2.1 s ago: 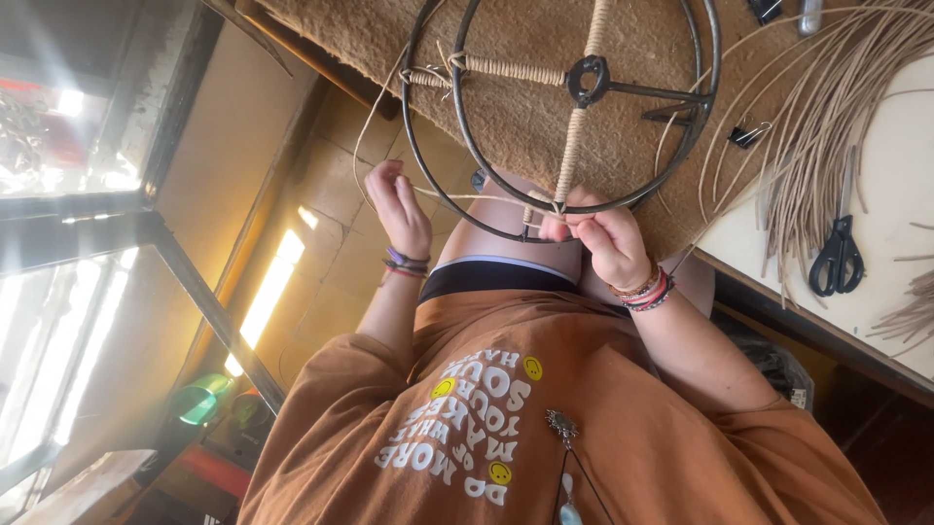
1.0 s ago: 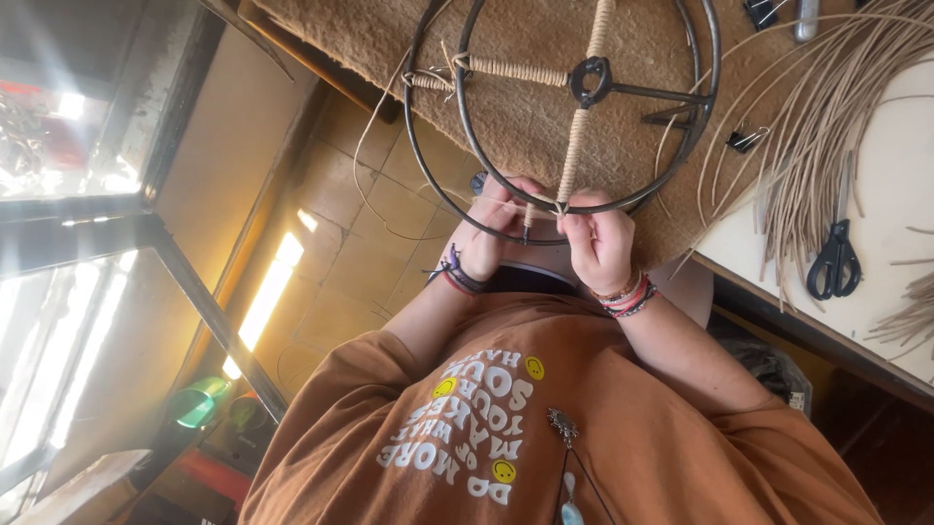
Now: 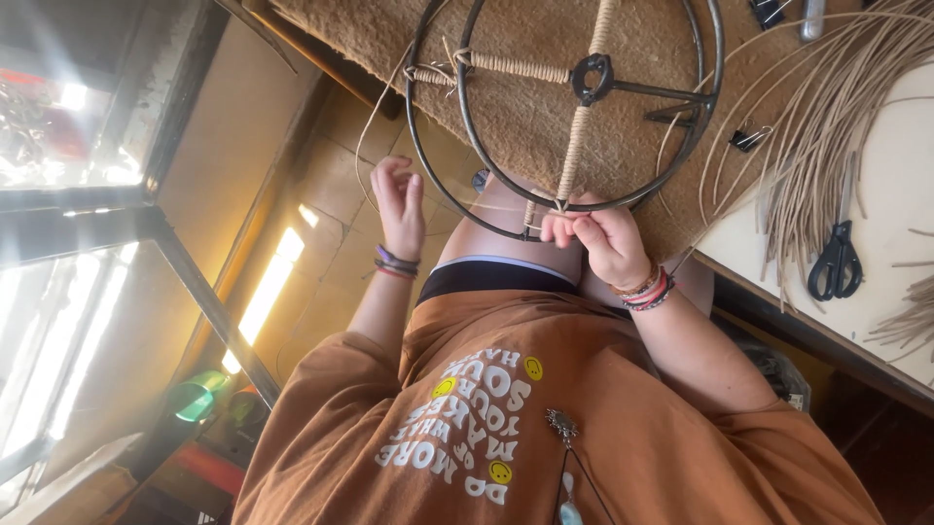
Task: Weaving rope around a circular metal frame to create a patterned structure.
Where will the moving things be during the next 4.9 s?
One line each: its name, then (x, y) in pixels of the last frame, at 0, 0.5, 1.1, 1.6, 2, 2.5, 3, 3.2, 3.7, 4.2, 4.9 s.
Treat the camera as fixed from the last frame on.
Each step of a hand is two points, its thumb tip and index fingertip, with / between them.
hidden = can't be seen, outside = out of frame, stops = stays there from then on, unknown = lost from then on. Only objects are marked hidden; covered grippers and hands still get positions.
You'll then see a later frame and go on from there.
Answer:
tan cord strand: (474, 204) (523, 226) (476, 196) (511, 210) (525, 220) (498, 216) (497, 217) (503, 190) (519, 212) (549, 226) (493, 210)
left hand: (414, 174)/(408, 163) (515, 199)/(526, 188) (493, 216)/(514, 230) (418, 182)/(409, 173) (520, 220)/(538, 192) (512, 218)/(509, 224) (489, 207)/(499, 195) (475, 188)/(466, 185) (523, 219)/(545, 181) (511, 202)/(521, 207) (468, 198)/(464, 152)
right hand: (576, 219)/(561, 234) (572, 203)/(559, 209) (517, 231)/(511, 221) (580, 220)/(561, 240) (567, 204)/(557, 223) (536, 241)/(543, 233) (533, 230)/(526, 226) (587, 222)/(570, 241) (600, 211)/(585, 230) (582, 232)/(594, 196) (511, 218)/(506, 203)

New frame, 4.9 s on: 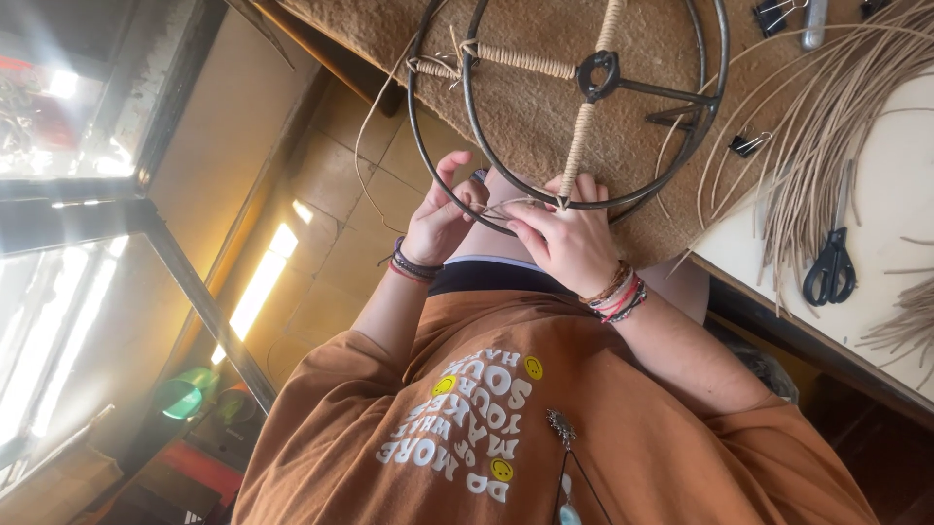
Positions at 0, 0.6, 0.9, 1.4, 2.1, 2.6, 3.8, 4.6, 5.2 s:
circular metal frame: (576, 82) (576, 85) (572, 84) (576, 86) (574, 77) (575, 84) (576, 82) (578, 79) (587, 47)
tan cord strand: (493, 211) (479, 217) (469, 207) (529, 225) (506, 152) (536, 220) (467, 191) (582, 221) (397, 229)
left hand: (467, 199)/(464, 153) (434, 166)/(445, 159) (401, 159)/(404, 154) (511, 231)/(535, 225) (530, 230)/(529, 231) (514, 249)/(536, 196) (492, 221)/(502, 226) (512, 229)/(496, 229) (507, 285)/(521, 244)
right hand: (512, 220)/(507, 205) (541, 241)/(534, 244) (535, 235)/(534, 238) (548, 227)/(544, 232) (537, 219)/(532, 221) (561, 213)/(556, 217) (510, 241)/(504, 212) (516, 238)/(512, 227) (515, 225)/(527, 219)

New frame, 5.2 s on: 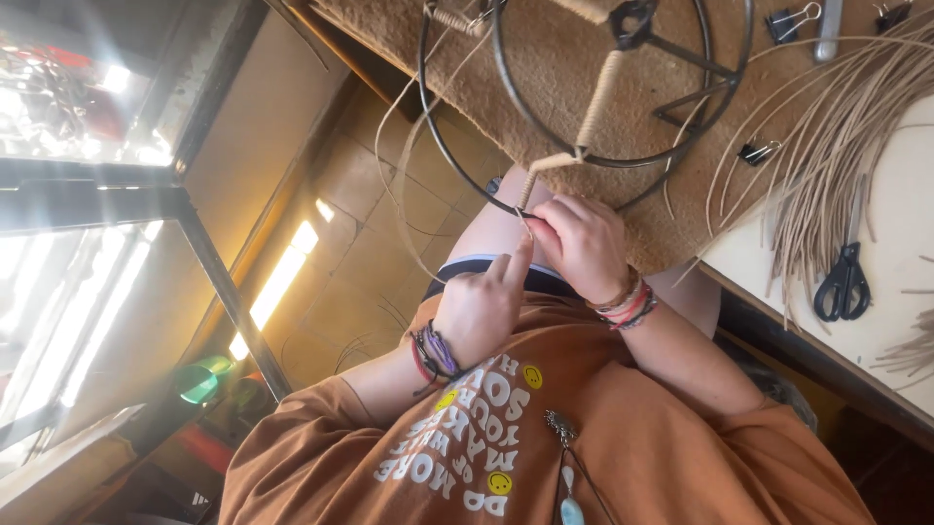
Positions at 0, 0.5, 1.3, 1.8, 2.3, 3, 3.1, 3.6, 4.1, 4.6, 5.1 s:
circular metal frame: (598, 51) (611, 49) (608, 32) (630, 20) (638, 32) (628, 48) (628, 44) (610, 54) (629, 62) stops
tan cord strand: (409, 219) (460, 200) (562, 187) (501, 131) (558, 74) (523, 112) (550, 79) (491, 176) (520, 243) (524, 232) (536, 240)
black binder clip: (754, 153) (754, 153) (754, 153) (754, 153) (754, 153) (754, 153) (754, 153) (754, 153) (754, 153) (779, 170) (619, 211)
left hand: (512, 278)/(527, 239) (555, 188)/(554, 192) (572, 198)/(547, 196) (483, 211)/(498, 235) (594, 98)/(602, 118) (627, 148)/(624, 142) (607, 120)/(624, 126) (571, 235)/(556, 215) (635, 197)/(636, 195) (637, 184)/(638, 188) (636, 183)/(639, 184)
right hand: (523, 221)/(535, 216) (540, 233)/(561, 229) (543, 220)/(559, 225) (565, 220)/(576, 210) (575, 232)/(596, 228) (585, 177)/(596, 194) (586, 185)/(593, 197) (566, 201)/(572, 201) (735, 172)/(741, 169) (793, 179)/(799, 173) (628, 220)/(636, 216)

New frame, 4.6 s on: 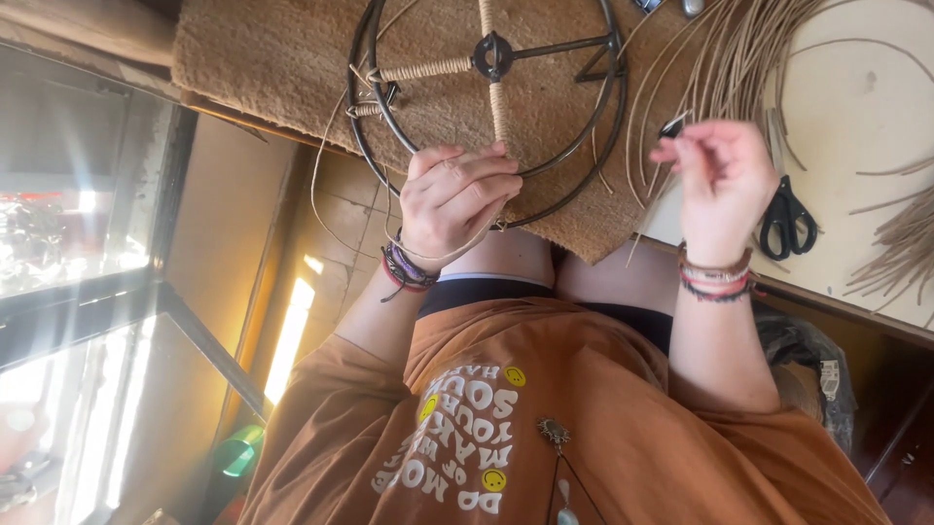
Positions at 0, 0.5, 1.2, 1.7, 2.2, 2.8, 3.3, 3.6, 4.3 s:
tan cord strand: (423, 257) (438, 260) (443, 256) (440, 261) (480, 334) (454, 359) (433, 350) (430, 351) (431, 333)
black binder clip: (671, 130) (528, 208) (511, 210) (516, 188) (507, 192) stops
black-handled scissors: (785, 204) (785, 204) (785, 204) (785, 204) (784, 198) (759, 237) (571, 223) (566, 216) (787, 190)
left hand: (513, 186)/(519, 188) (515, 184)/(520, 183) (517, 185)/(520, 185) (513, 200)/(514, 201) (543, 253)/(548, 257) (540, 285)/(545, 282) (507, 302)/(522, 293) (502, 300)/(517, 295) (526, 256)/(570, 269)
right hand: (685, 135)/(687, 128) (536, 216)/(543, 209) (516, 189)/(523, 193) (498, 180)/(522, 167) (779, 235)/(803, 207) (751, 279)/(771, 227) (581, 262)/(559, 246) (561, 253)/(548, 231) (791, 219)/(806, 198)

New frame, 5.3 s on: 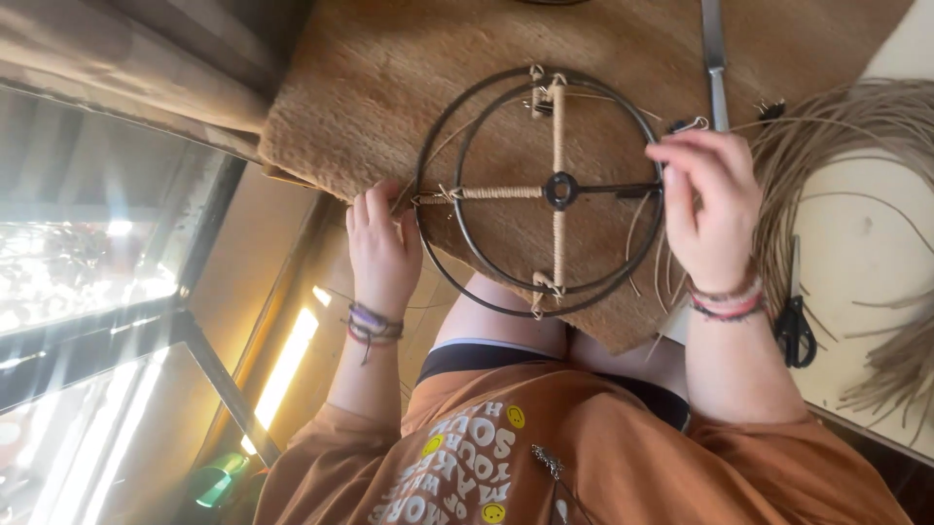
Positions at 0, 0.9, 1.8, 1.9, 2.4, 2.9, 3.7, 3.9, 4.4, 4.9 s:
circular metal frame: (546, 191) (540, 197) (588, 223) (588, 223) (565, 194) (619, 225) (626, 251) (626, 251) (608, 246) (571, 235)
tan cord strand: (730, 130) (550, 360) (602, 406) (573, 399) (551, 296) (540, 332) (546, 375) (513, 367) (499, 332) (503, 342)
left hand: (405, 214)/(399, 190) (458, 368)/(478, 362) (660, 410)/(691, 387) (642, 378)/(673, 357) (586, 206)/(570, 210) (594, 229)/(569, 242) (646, 339)/(672, 309) (645, 328)/(669, 304) (605, 248)/(595, 248) (611, 268)/(603, 268)
right hand: (678, 158)/(655, 151) (561, 209)/(565, 164) (556, 420)/(571, 453) (581, 408)/(546, 405) (640, 225)/(642, 195) (788, 239)/(763, 233) (642, 323)/(639, 316) (626, 308)/(623, 313) (635, 326)/(619, 295) (620, 301)/(587, 304)

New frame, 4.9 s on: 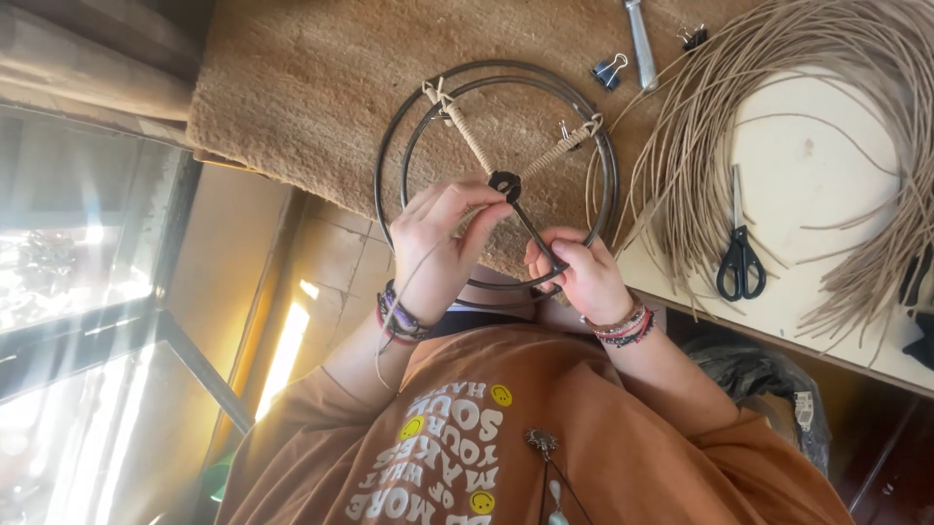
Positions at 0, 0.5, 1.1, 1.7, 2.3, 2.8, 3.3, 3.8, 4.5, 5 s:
tan cord strand: (409, 284) (450, 276) (471, 285) (461, 312) (464, 286) (488, 288) (483, 294) (515, 304) (476, 307) (499, 295)
left hand: (510, 203)/(500, 203) (523, 194)/(509, 194) (515, 193)/(511, 206) (501, 216)/(506, 218) (454, 245)/(465, 238) (479, 242)/(493, 206) (507, 242)/(520, 222) (515, 266)/(512, 242) (481, 209)/(491, 211) (558, 189)/(555, 187)
right hand: (553, 247)/(524, 254) (540, 249)/(532, 196) (536, 262)/(522, 215) (540, 266)/(523, 219) (532, 256)/(516, 204) (533, 252)/(516, 198) (537, 257)/(523, 206) (533, 258)/(517, 208) (531, 258)/(515, 209) (531, 254)/(514, 216)

